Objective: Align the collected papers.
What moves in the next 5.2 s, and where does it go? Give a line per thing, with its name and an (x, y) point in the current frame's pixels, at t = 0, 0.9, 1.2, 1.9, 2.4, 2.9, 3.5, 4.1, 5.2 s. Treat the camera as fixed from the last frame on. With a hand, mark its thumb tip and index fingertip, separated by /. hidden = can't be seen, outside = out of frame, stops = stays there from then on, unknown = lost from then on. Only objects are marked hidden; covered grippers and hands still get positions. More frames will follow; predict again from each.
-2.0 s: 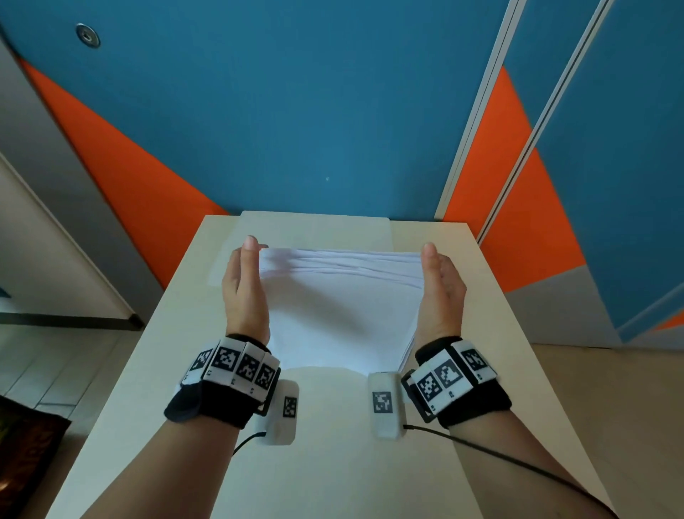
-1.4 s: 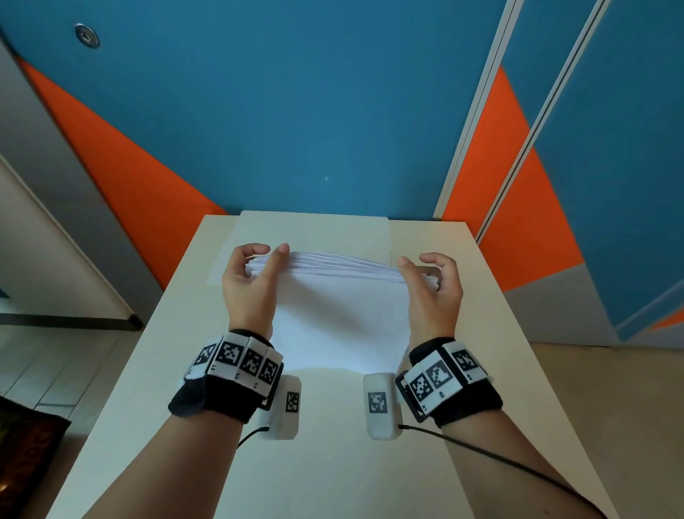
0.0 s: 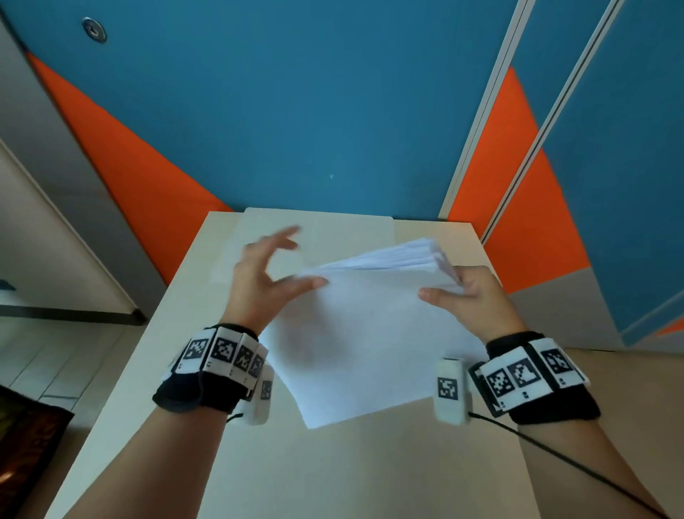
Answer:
stack of white papers: (369, 332) (352, 285) (349, 337) (345, 340) (346, 337) (345, 335) (345, 336) (330, 319) (350, 319)
left hand: (324, 281)/(303, 233) (289, 283)/(290, 288) (291, 330)/(282, 308) (279, 325)/(276, 304) (285, 320)/(277, 296) (279, 281)/(273, 284) (268, 269)/(266, 295) (201, 254)/(200, 274) (313, 311)/(302, 282)
right hand: (411, 291)/(411, 272) (422, 297)/(423, 290) (406, 339)/(413, 318) (408, 345)/(420, 313) (427, 305)/(432, 293) (414, 298)/(436, 281) (427, 286)/(429, 314) (388, 356)/(389, 338) (394, 300)/(404, 277)

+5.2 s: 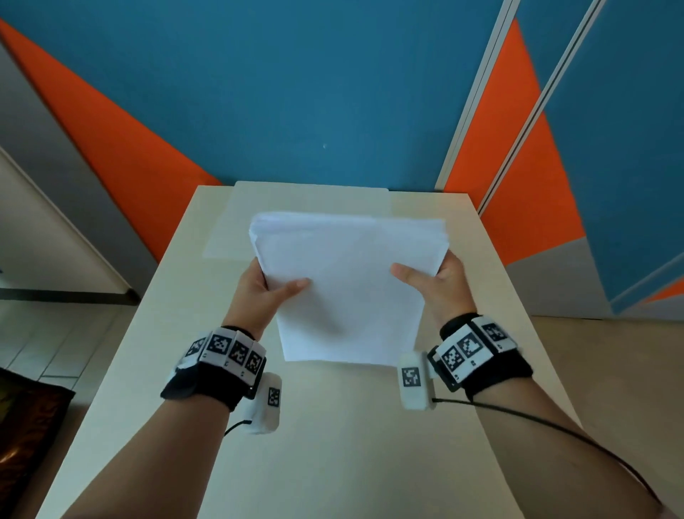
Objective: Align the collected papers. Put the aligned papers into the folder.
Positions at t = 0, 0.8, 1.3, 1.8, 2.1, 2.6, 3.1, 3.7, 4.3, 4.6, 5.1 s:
stack of white papers: (347, 289) (349, 274) (345, 292) (347, 293) (347, 294) (337, 275) (341, 271) (357, 244) (360, 243) (367, 253) (394, 291)
beige paper folder: (302, 201) (302, 201) (302, 201) (302, 201) (302, 201) (302, 201) (302, 201) (302, 201) (292, 153) (288, 161) (310, 288)
left hand: (309, 281)/(297, 253) (297, 270)/(295, 252) (294, 248)/(286, 230) (297, 228)/(288, 236) (314, 292)/(311, 271) (297, 274)/(297, 273) (297, 291)/(298, 280) (263, 244)/(255, 250) (244, 236)/(213, 251) (233, 250)/(220, 249) (212, 343)/(201, 338)
right hand: (392, 269)/(402, 245) (395, 278)/(408, 267) (387, 282)/(404, 251) (424, 232)/(419, 236) (383, 298)/(394, 277) (375, 289)/(376, 274) (374, 285)/(377, 269) (393, 264)/(392, 251) (389, 260)/(390, 259) (400, 276)/(398, 271) (441, 328)/(431, 309)

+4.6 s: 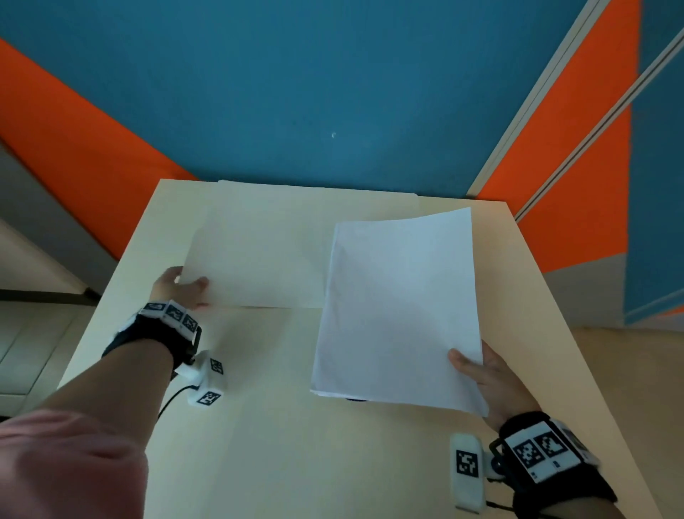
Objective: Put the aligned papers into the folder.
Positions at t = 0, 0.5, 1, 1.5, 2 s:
stack of white papers: (400, 308) (451, 389) (450, 473) (409, 426) (405, 424)
beige paper folder: (312, 247) outside outside outside hidden
left hand: (205, 281)/(188, 276) (173, 430)/(159, 415) outside outside/(121, 505) outside/(110, 500)
right hand: (460, 366)/(441, 331) (548, 490)/(498, 408) outside/(497, 472) (470, 474)/(464, 444) (469, 469)/(461, 436)

